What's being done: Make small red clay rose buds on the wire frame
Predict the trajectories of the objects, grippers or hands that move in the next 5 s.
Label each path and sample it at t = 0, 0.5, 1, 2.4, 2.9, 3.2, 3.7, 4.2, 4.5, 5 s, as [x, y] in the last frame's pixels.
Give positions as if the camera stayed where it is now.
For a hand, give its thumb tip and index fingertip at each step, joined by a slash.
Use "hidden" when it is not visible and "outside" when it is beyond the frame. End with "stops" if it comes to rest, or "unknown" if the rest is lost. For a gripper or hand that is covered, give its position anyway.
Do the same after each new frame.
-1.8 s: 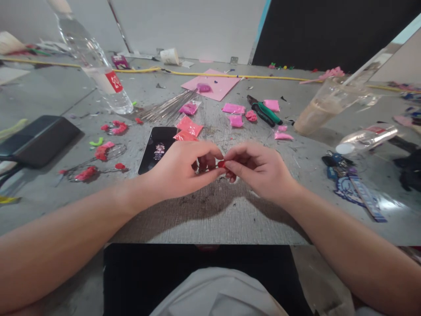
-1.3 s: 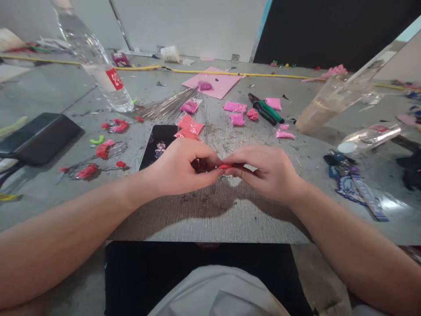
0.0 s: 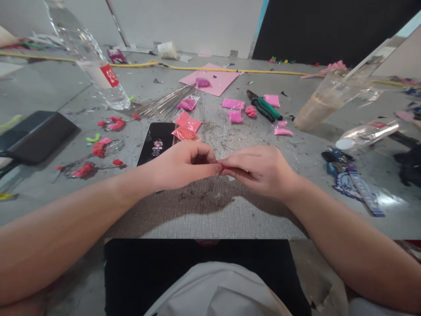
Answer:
wire frame with red clay rose bud on its stem: [214, 170] [211, 174] [218, 172] [217, 172] [215, 170] [214, 170] [219, 170] [224, 169] stops
left hand: [221, 171]/[212, 176] [220, 169]/[212, 175] [227, 168]/[220, 178] [216, 146]/[214, 141] [220, 153]/[217, 149] [220, 157]/[219, 152] [218, 155]/[215, 156] [225, 157]/[222, 151] stops
right hand: [224, 174]/[218, 174] [221, 167]/[219, 164] [226, 162]/[226, 149] [223, 159]/[228, 157] [218, 162]/[225, 156] [219, 163]/[226, 158] [221, 163]/[225, 153] [220, 163]/[227, 154] [222, 163]/[230, 155] [223, 162]/[226, 154]

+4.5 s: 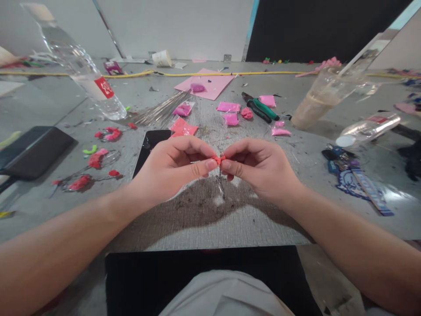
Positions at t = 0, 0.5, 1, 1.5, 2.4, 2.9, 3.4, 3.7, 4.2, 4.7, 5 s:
wire frame with red clay rose bud on its stem: [220, 176] [218, 174] [216, 167] [213, 163] [213, 164] [212, 162] [207, 168] [212, 166] [214, 171] [206, 171] [210, 166]
left hand: [220, 164]/[214, 159] [220, 162]/[215, 160] [219, 166]/[216, 151] [215, 168]/[218, 153] [220, 174]/[223, 156] [220, 170]/[219, 156] [216, 175]/[226, 160] [217, 175]/[228, 164] [218, 179]/[230, 176] [218, 178]/[216, 152] [214, 171]/[225, 167]
right hand: [215, 171]/[224, 161] [216, 169]/[220, 160] [219, 163]/[227, 159] [219, 164]/[224, 156] [224, 165]/[228, 165] [223, 165]/[227, 163] [222, 168]/[221, 167] [223, 168]/[224, 165] [222, 172]/[227, 169] [227, 169]/[227, 165] [227, 171]/[225, 166]

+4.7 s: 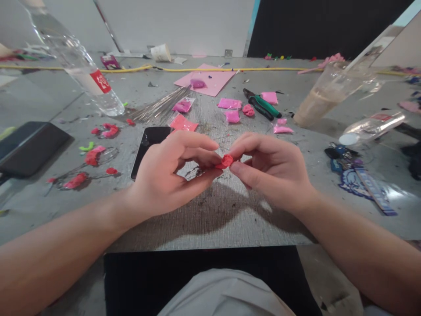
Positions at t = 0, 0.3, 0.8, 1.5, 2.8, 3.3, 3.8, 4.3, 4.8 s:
wire frame with red clay rose bud on its stem: [208, 169] [212, 164] [207, 166] [209, 180] [215, 163] [213, 166] [212, 167] [215, 168] [216, 175]
left hand: [220, 177]/[219, 150] [216, 169]/[228, 165] [211, 166]/[203, 168] [224, 175]/[218, 167] [220, 165]/[221, 165] [223, 169]/[221, 165] [224, 171]/[224, 171] stops
right hand: [231, 167]/[230, 163] [230, 169]/[228, 164] [227, 164]/[221, 152] [215, 166]/[219, 168] [220, 161]/[220, 159] [222, 164]/[222, 161] [229, 166]/[223, 167] [228, 163]/[227, 163] [229, 164]/[227, 166]

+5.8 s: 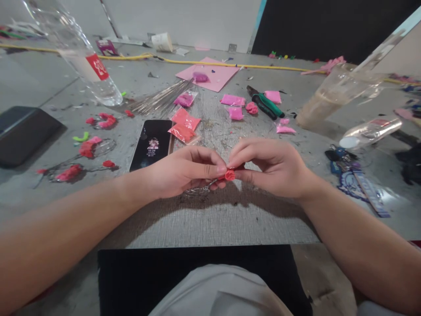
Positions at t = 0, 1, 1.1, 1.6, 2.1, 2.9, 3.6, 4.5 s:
wire frame with red clay rose bud on its stem: [210, 183] [210, 183] [210, 184] [208, 185] [210, 184] [209, 177] [214, 178] [221, 168]
left hand: [229, 173]/[226, 174] [229, 164]/[220, 171] [229, 164]/[222, 171] [230, 167]/[222, 172] [231, 164]/[225, 169] [226, 163]/[227, 169] [226, 175]/[222, 181] [225, 171]/[223, 173]
right hand: [232, 177]/[230, 175] [230, 171]/[229, 167] [233, 167]/[228, 167] [232, 165]/[229, 169] [230, 162]/[229, 166] [227, 164]/[224, 160] [229, 168]/[229, 165] [226, 170]/[229, 166]

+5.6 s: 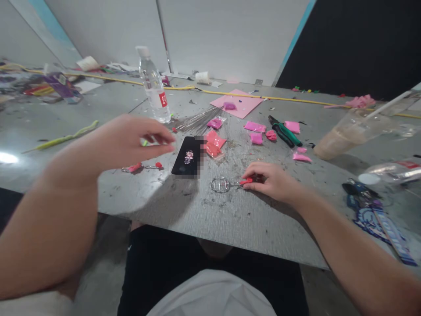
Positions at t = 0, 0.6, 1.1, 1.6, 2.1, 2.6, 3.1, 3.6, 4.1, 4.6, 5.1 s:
wire frame with red clay rose bud on its stem: [231, 184] [230, 185] [231, 186] [241, 186] stops
wire ornament with red clay clump and rose tip: [137, 168] [133, 166] [191, 128] [251, 154] [254, 160] [257, 158] [261, 162] [261, 161] [255, 159] stops
right hand: [243, 187]/[244, 183] [244, 191]/[242, 182] [247, 189]/[249, 172] [256, 162]/[255, 163] [263, 153]/[263, 161] [266, 150]/[266, 153] [265, 153]/[265, 161] [265, 152]/[266, 162] [270, 151]/[273, 155] [264, 156]/[265, 158] [264, 155]/[265, 152]

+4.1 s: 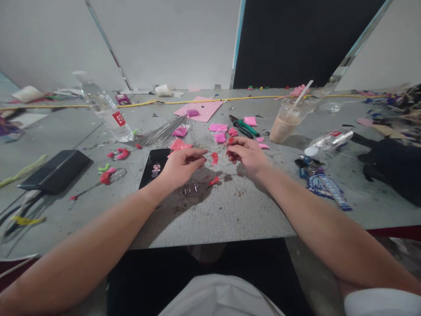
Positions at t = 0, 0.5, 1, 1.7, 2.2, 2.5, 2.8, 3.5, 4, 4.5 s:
wire ornament with red clay clump and rose tip: [215, 158] [216, 159] [213, 159] [202, 155] [201, 154] [201, 155] [201, 154] [206, 156] [200, 154] [138, 160]
left hand: [207, 160]/[208, 153] [207, 162]/[209, 154] [205, 158]/[207, 152] [194, 150]/[198, 145] [193, 150]/[198, 145] [193, 149]/[198, 145] [194, 149]/[198, 144] [200, 152]/[200, 149] [199, 161]/[198, 150] [146, 167]/[134, 166]
right hand: [225, 147]/[230, 150] [220, 153]/[223, 154] [221, 152]/[222, 150] [224, 148]/[227, 153] [224, 149]/[227, 155] [222, 149]/[229, 156] [222, 148]/[230, 156] [219, 156]/[224, 156] [218, 157]/[221, 156] [218, 162]/[222, 164]

